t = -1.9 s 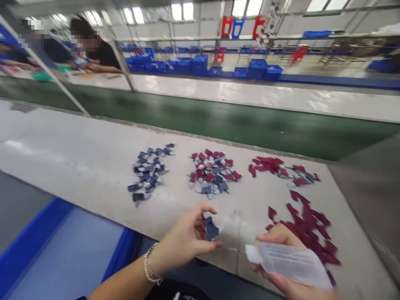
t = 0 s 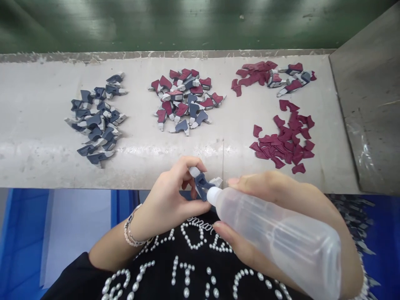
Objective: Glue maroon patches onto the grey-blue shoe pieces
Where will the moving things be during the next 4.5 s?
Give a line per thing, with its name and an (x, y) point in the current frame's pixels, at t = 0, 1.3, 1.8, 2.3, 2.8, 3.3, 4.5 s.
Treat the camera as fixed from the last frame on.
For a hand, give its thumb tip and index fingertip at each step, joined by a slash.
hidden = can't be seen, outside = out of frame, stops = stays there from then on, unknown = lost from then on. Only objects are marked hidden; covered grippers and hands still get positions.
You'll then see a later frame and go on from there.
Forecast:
clear plastic glue bottle: (275, 238) (294, 258) (292, 240) (301, 238) (306, 176) (225, 141) (224, 140)
grey-blue shoe piece: (203, 183) (206, 184) (203, 178) (204, 181) (192, 176) (195, 167) (204, 167)
maroon patch: (257, 131) (257, 131) (257, 131) (257, 131) (257, 131) (257, 131) (228, 167)
left hand: (203, 196)/(205, 173) (212, 194)/(209, 172) (205, 185)/(204, 166) (210, 190)/(207, 170) (213, 196)/(191, 172) (199, 174)/(193, 165) (209, 173)/(201, 165)
right hand: (205, 210)/(244, 217) (214, 251)/(240, 234) (224, 232)/(251, 229) (227, 222)/(268, 228) (254, 188)/(263, 155) (221, 153)/(217, 129) (236, 181)/(230, 177)

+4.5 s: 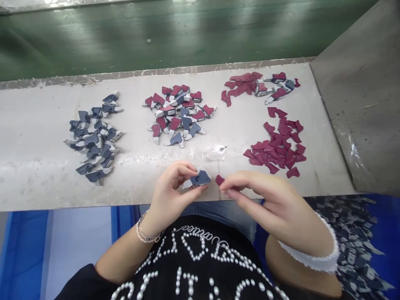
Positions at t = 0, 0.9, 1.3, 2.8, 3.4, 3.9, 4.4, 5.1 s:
clear plastic glue bottle: (217, 152) (217, 152) (217, 152) (217, 152) (217, 152) (217, 152) (217, 152) (237, 159)
grey-blue shoe piece: (199, 179) (200, 184) (200, 186) (201, 195) (204, 197) (207, 195) (167, 129) hidden
maroon patch: (220, 180) (207, 188) (207, 190) (204, 202) hidden hidden (169, 132) hidden
left hand: (204, 185)/(196, 178) (206, 197)/(197, 186) (205, 197)/(197, 187) (211, 215)/(201, 201) (207, 201)/(206, 194) (207, 201)/(207, 195) (172, 143)/(172, 134) (120, 154)/(121, 143)
right hand: (228, 193)/(221, 191) (211, 191)/(219, 189) (210, 195)/(218, 192) (212, 196)/(215, 209) (215, 203)/(209, 206) (212, 199)/(207, 200) (230, 168)/(236, 178) unknown

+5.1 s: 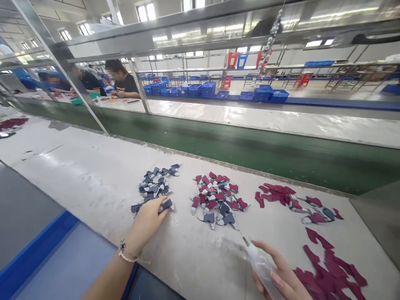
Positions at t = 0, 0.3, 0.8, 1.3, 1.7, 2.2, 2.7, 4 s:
clear plastic glue bottle: (270, 277) (284, 289) outside outside outside outside outside outside
grey-blue shoe piece: (165, 205) (181, 203) (204, 239) (232, 297) (230, 298) (231, 297) stops
grey-blue shoe piece: hidden (189, 221) (197, 225) (206, 230) stops
left hand: (165, 208)/(169, 198) (182, 206)/(183, 201) (205, 233)/(202, 220) outside/(236, 281) outside/(236, 283) outside/(236, 284) outside/(236, 285) outside/(236, 280)

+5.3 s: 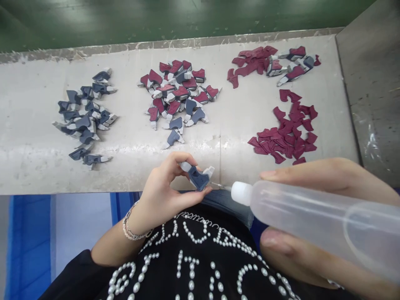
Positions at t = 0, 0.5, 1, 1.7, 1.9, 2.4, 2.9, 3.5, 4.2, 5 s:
grey-blue shoe piece: (198, 177) (186, 173) (191, 172) (196, 167) (202, 165) (207, 170) (212, 181) (217, 184) (209, 193) (206, 194)
maroon patch: hidden hidden (266, 128) (259, 125) (244, 165) (213, 174) (214, 187) (214, 195) (211, 202) (207, 204)
left hand: (208, 189)/(198, 167) (199, 185)/(186, 172) (195, 175)/(191, 168) (201, 171)/(193, 167) (207, 170)/(199, 165) (213, 182)/(206, 172) (219, 197)/(211, 184) (217, 198)/(212, 195) (215, 208)/(207, 199) (209, 209)/(204, 204)

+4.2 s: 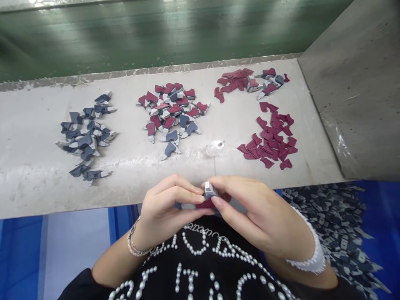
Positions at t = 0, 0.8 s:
right hand: (215, 198)/(219, 211) (211, 199)/(207, 207)

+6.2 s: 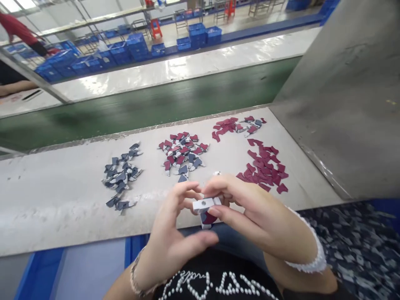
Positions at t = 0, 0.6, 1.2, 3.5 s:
clear plastic glue bottle: (216, 174) (216, 174) (216, 174) (241, 170)
grey-blue shoe piece: (207, 208) (208, 226) (214, 148) hidden
maroon patch: (210, 218) (214, 170) (216, 148) hidden
grey-blue shoe piece: (182, 178) (182, 178) (182, 180) (197, 192)
left hand: (209, 221)/(201, 187) (211, 235)/(209, 221) (186, 183)/(184, 175) (199, 196)/(196, 191)
right hand: (209, 207)/(201, 198) (219, 225)/(203, 216) (217, 142)/(217, 143) (247, 173)/(232, 171)

